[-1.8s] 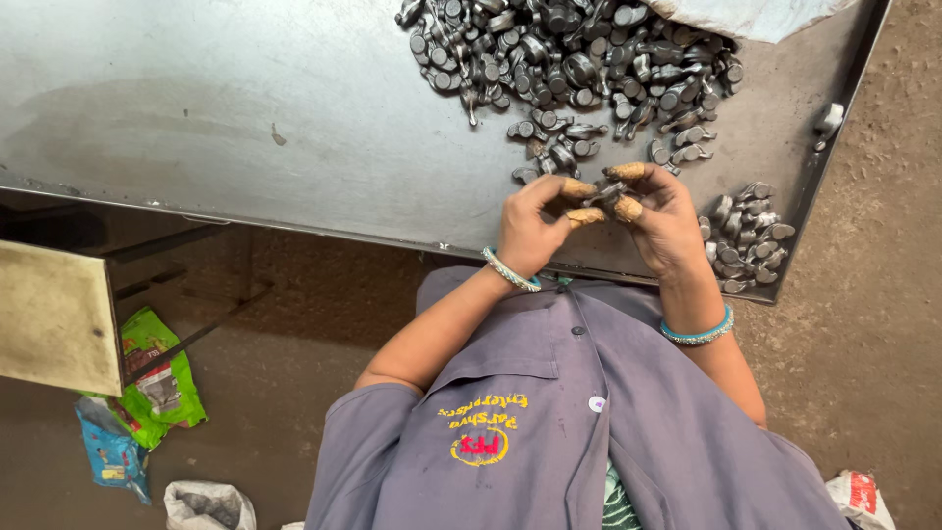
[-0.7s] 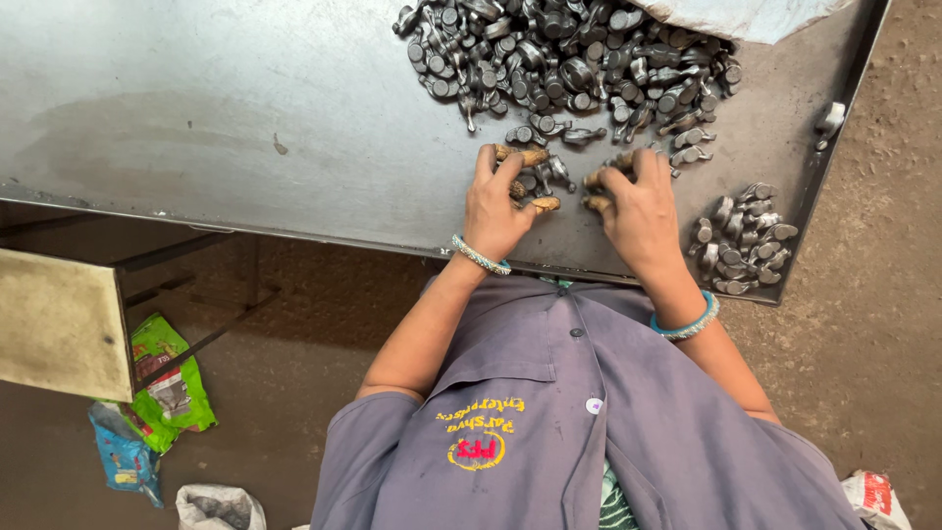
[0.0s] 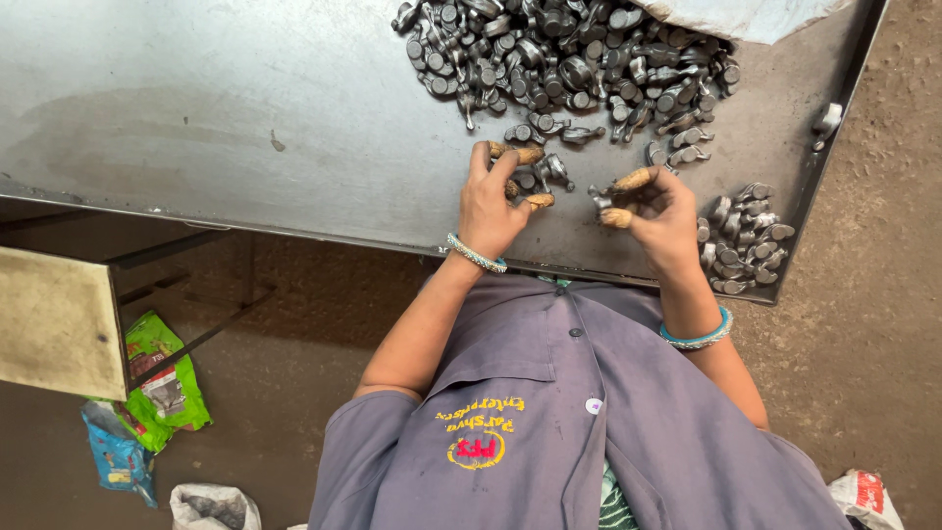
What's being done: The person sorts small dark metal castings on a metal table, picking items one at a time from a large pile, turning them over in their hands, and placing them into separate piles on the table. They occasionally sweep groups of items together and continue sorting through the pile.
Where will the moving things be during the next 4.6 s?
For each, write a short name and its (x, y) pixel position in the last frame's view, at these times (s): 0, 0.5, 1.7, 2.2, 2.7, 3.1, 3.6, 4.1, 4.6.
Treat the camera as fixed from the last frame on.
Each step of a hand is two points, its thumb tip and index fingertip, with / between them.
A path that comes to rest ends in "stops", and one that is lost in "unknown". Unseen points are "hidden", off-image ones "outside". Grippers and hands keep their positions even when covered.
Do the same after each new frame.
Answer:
small dark metal casting: hidden hidden (596, 193) (670, 66) hidden hidden hidden hidden hidden
small dark metal casting: hidden hidden (587, 159) (587, 159) (588, 190) (612, 202) (710, 20) hidden hidden
small dark metal casting: hidden hidden (560, 159) (560, 159) (560, 159) (564, 155) (570, 170) (576, 185) (581, 198)
left hand: (532, 197)/(520, 155) (536, 201)/(527, 155) (558, 205)/(571, 173) (555, 193)/(544, 173) (540, 185)/(534, 158) (563, 189)/(573, 155) (570, 160)/(568, 145) (557, 175)/(568, 169) (569, 182)/(570, 187)
right hand: (605, 209)/(623, 183) (623, 197)/(611, 187) (610, 205)/(619, 173) (658, 146)/(685, 105) (600, 205)/(617, 179) (634, 202)/(619, 187) (713, 127)/(741, 81) (597, 194)/(596, 168) (588, 201)/(600, 187)

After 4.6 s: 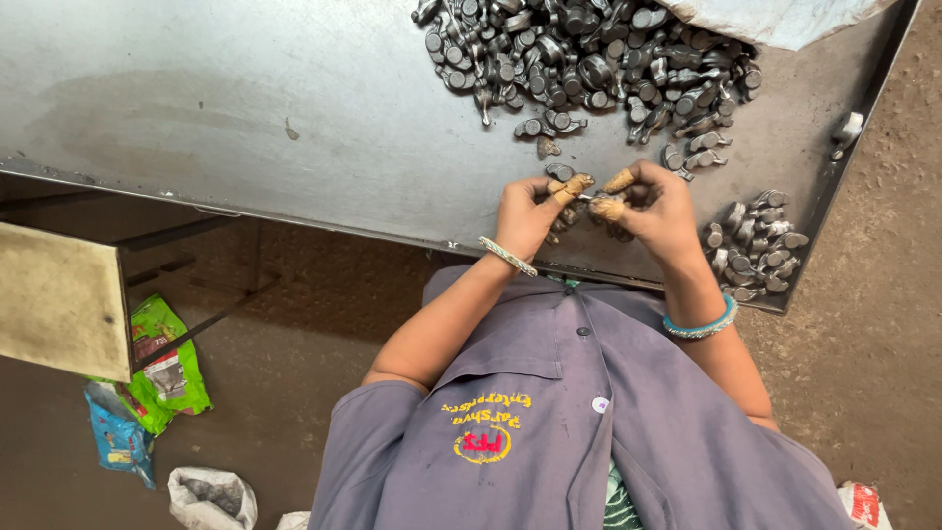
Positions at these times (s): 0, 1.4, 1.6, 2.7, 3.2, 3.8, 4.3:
small dark metal casting: hidden hidden hidden (595, 168) (622, 173) hidden hidden
small dark metal casting: hidden hidden hidden (570, 172) (570, 172) (570, 172) (576, 196)
left hand: (581, 182)/(581, 186) (593, 218)/(581, 157) (587, 205)/(572, 145) (540, 194)/(557, 137) (466, 183)/(425, 141) (550, 191)/(558, 128) (371, 214)/(356, 194)
right hand: (598, 201)/(611, 188) (628, 195)/(633, 169) (627, 199)/(625, 173) (599, 182)/(607, 155) (644, 166)/(621, 159) (614, 145)/(631, 99) (580, 214)/(580, 164)

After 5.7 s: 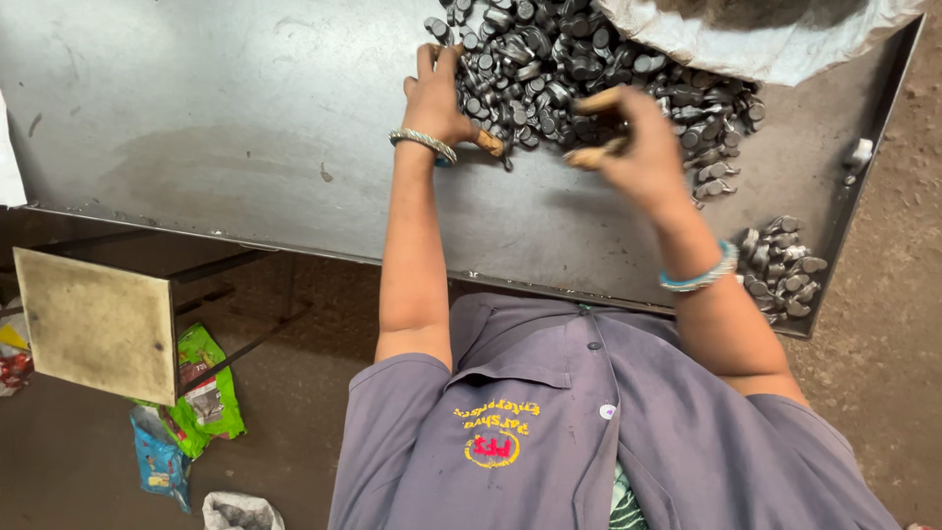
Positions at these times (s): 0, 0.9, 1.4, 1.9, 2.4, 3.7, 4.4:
small dark metal casting: hidden (648, 227) (633, 240) (644, 227) hidden hidden hidden
left hand: (495, 141)/(464, 33) (591, 197)/(555, 127) (582, 196)/(554, 132) (620, 244)/(614, 217) (617, 231)/(615, 227) (601, 231)/(600, 196) (570, 226)/(563, 192)
right hand: (569, 159)/(588, 106) (676, 246)/(674, 230) (643, 247)/(642, 231) (661, 238)/(680, 206) (641, 234)/(641, 221) (654, 237)/(645, 221) (625, 228)/(647, 215)

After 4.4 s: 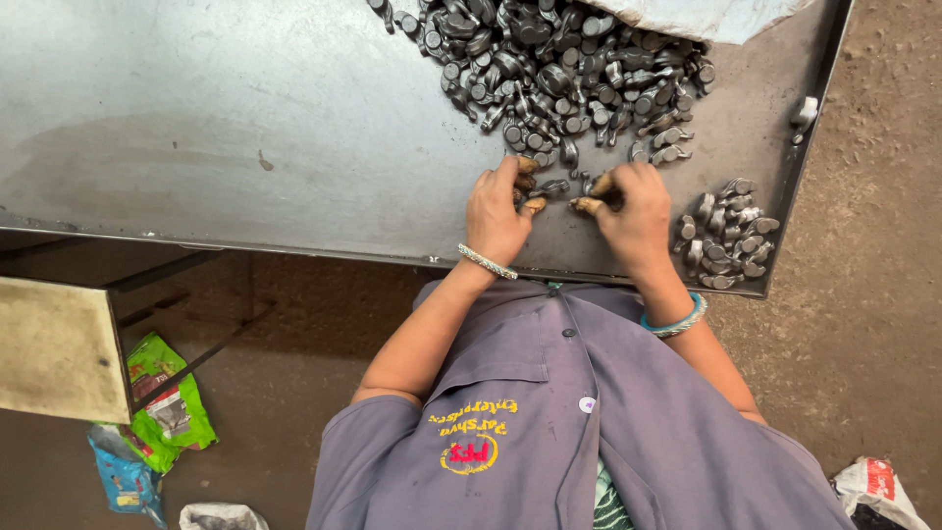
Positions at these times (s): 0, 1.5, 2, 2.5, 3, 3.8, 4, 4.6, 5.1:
small dark metal casting: (587, 185) (586, 181) (606, 190) hidden hidden hidden hidden hidden hidden
small dark metal casting: hidden hidden hidden (579, 172) (603, 187) hidden hidden hidden hidden
small dark metal casting: hidden hidden hidden hidden hidden (552, 178) (564, 189) (584, 207) hidden
left hand: (532, 203)/(522, 168) (562, 183)/(577, 178) (557, 187)/(556, 175) (532, 188)/(520, 129) (529, 186)/(524, 143) (516, 192)/(508, 142) (525, 195)/(517, 138) (548, 205)/(546, 153) (534, 198)/(529, 148)
right hand: (586, 201)/(607, 187) (604, 189)/(596, 165) (605, 190)/(613, 173) (588, 183)/(582, 161) (613, 185)/(610, 170) (568, 194)/(555, 170) (570, 203)/(582, 175) (596, 211)/(591, 190) (560, 188)/(563, 160)

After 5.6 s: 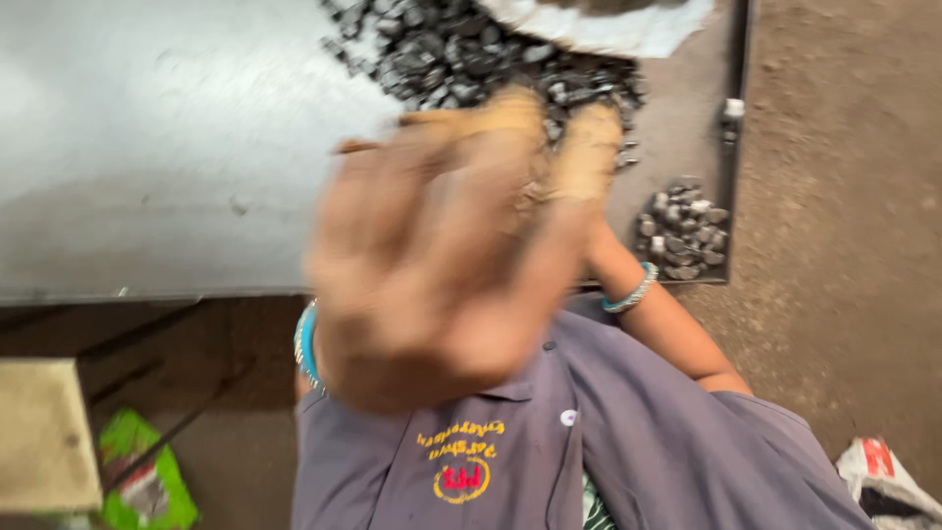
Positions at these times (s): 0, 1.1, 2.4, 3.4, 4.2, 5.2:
small dark metal casting: hidden (508, 197) (529, 199) (565, 185) (577, 203) hidden
left hand: (556, 278)/(548, 203) (608, 372)/(693, 348) outside (393, 87)/(385, 64) (506, 228)/(499, 196) (524, 230)/(513, 178)
right hand: (528, 193)/(537, 156) (529, 199)/(518, 181) (541, 209)/(532, 186) (544, 199)/(561, 173) (587, 205)/(579, 194) (578, 191)/(586, 167)

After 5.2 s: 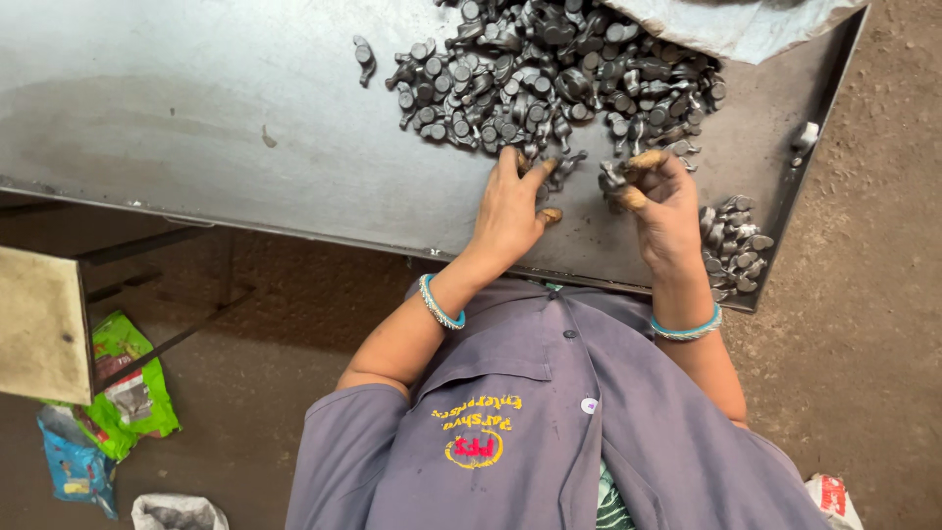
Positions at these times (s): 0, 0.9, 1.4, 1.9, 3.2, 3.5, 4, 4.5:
small dark metal casting: hidden hidden (573, 168) (573, 168) (591, 201) (626, 183) hidden hidden
small dark metal casting: hidden hidden (544, 195) (544, 195) (561, 192) (565, 192) (559, 188) (605, 190)
left hand: (552, 216)/(554, 160) (540, 218)/(534, 175) (548, 220)/(539, 179) (553, 217)/(546, 158) (556, 216)/(557, 184) (541, 210)/(533, 175) (512, 188)/(496, 128) (524, 189)/(500, 119)
right hand: (619, 187)/(633, 163) (559, 152)/(588, 119) (635, 172)/(656, 165) (716, 239)/(734, 229) (605, 206)/(612, 189) (635, 173)/(644, 162) (549, 202)/(574, 183) (617, 187)/(605, 167)

